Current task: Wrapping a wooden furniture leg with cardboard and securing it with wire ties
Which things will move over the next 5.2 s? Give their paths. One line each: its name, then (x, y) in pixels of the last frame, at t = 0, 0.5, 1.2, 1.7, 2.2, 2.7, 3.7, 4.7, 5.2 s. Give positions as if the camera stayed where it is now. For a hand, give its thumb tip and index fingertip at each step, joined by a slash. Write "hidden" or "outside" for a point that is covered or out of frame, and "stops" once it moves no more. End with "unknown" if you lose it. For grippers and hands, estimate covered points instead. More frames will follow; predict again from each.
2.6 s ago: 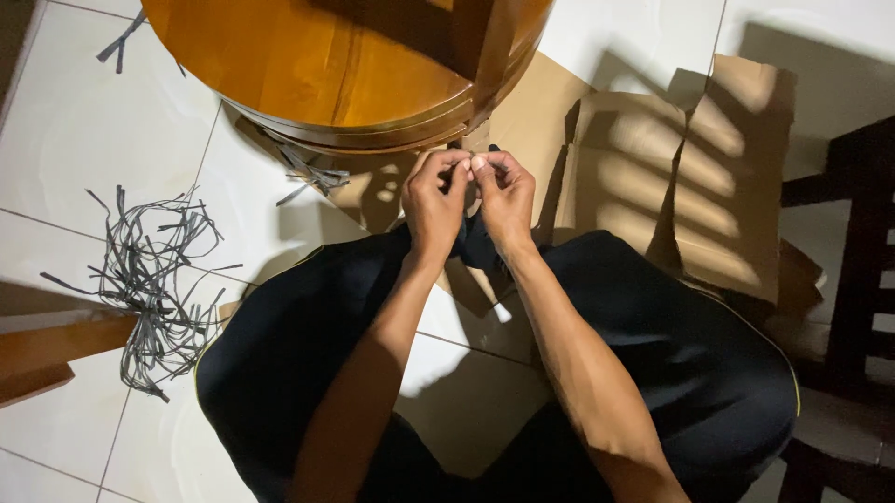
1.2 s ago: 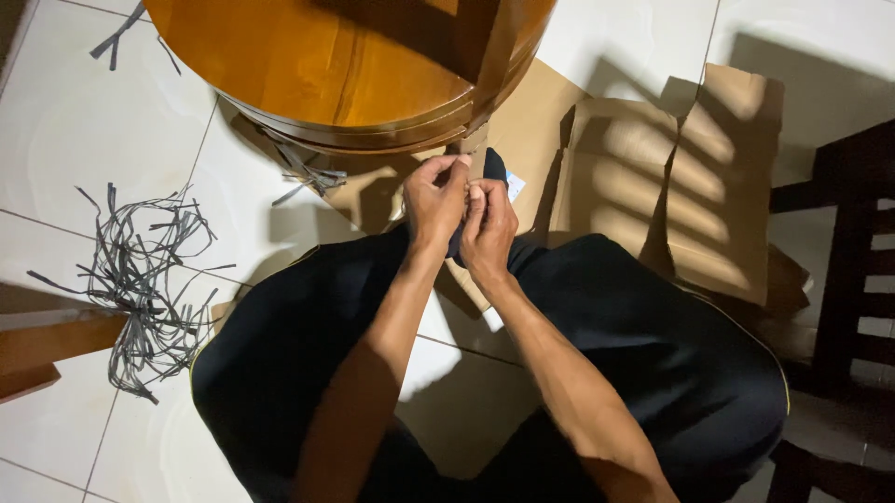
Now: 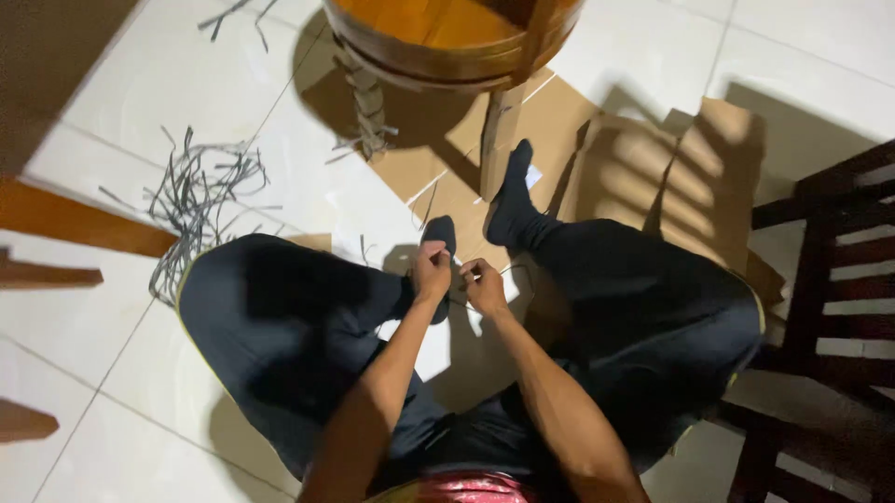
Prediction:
dark wire tie: (506, 268) (496, 290) (484, 230) (512, 217) (514, 174) (517, 138) (498, 160) stops
left hand: (444, 249)/(440, 247) (457, 224)/(447, 226) (483, 227)/(479, 234) (486, 222)/(483, 218) (444, 150)/(444, 151) (468, 153)/(464, 157) (496, 164)/(498, 167) (493, 158)/(495, 160) (495, 169)/(496, 175)
right hand: (464, 273)/(461, 273) (487, 292)/(488, 294) (483, 233)/(478, 218) (547, 217)/(531, 227) (595, 108)/(580, 108) (529, 126)/(527, 138) (491, 190)/(484, 189) (509, 168)/(499, 173) (523, 149)/(521, 142)

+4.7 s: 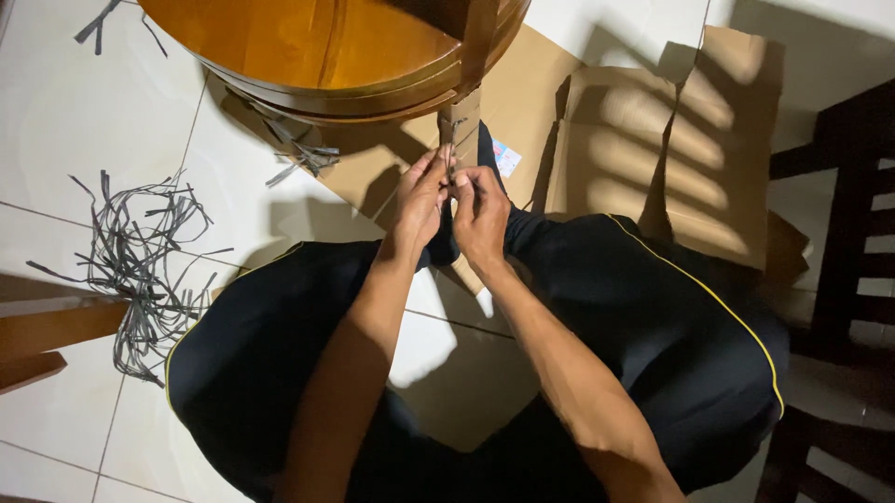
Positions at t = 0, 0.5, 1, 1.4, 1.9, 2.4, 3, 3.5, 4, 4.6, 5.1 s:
left hand: (448, 149)/(452, 149) (454, 158)/(458, 165) (446, 154)/(444, 168) (451, 155)/(450, 170) (443, 158)/(442, 173) (431, 148)/(421, 176) (440, 153)/(430, 142) (433, 158)/(433, 165) (413, 143)/(417, 164) (445, 161)/(435, 144) (445, 156)/(452, 158)
right hand: (464, 173)/(454, 180) (480, 141)/(476, 131) (459, 158)/(454, 157) (462, 153)/(459, 155) (464, 156)/(464, 155) (501, 122)/(498, 123) (506, 111)/(503, 111) (491, 143)/(485, 143) (496, 122)/(494, 122) (494, 112)/(492, 113) (505, 125)/(502, 130)

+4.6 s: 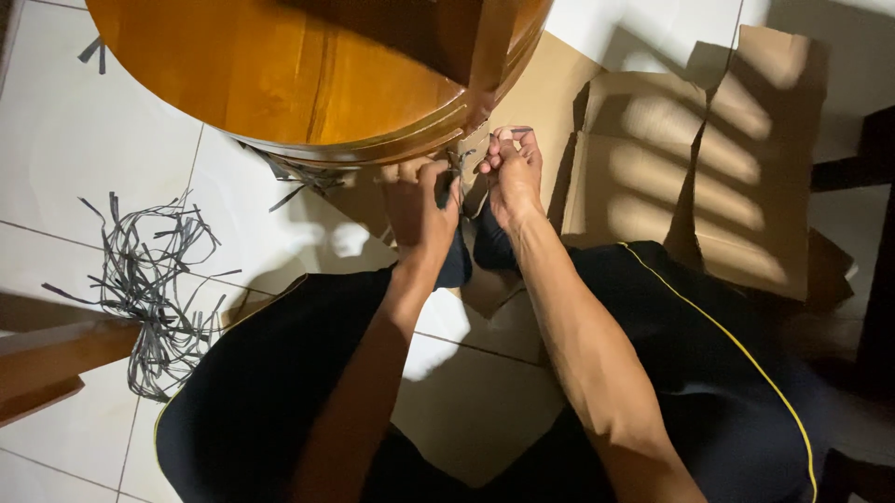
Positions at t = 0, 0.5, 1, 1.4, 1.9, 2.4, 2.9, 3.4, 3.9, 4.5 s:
dark wire tie: (468, 165) (469, 171) (458, 179) (456, 175) (452, 178) (456, 179) (456, 179) (461, 172) stops
left hand: (454, 182)/(442, 166) (453, 179)/(461, 181) (447, 173)/(449, 167) (449, 173)/(450, 168) (448, 173)/(451, 169) (452, 169)/(452, 167) (452, 174)/(448, 168) (454, 180)/(454, 175) (453, 186)/(452, 180) (436, 172)/(434, 163)
right hand: (506, 129)/(505, 130) (520, 145)/(516, 149) (493, 205)/(505, 200) (467, 183)/(468, 178) (459, 195)/(461, 199) (465, 187)/(466, 192) (466, 190)/(460, 181) (468, 178)/(461, 183) (465, 178)/(456, 188) (503, 165)/(495, 167)

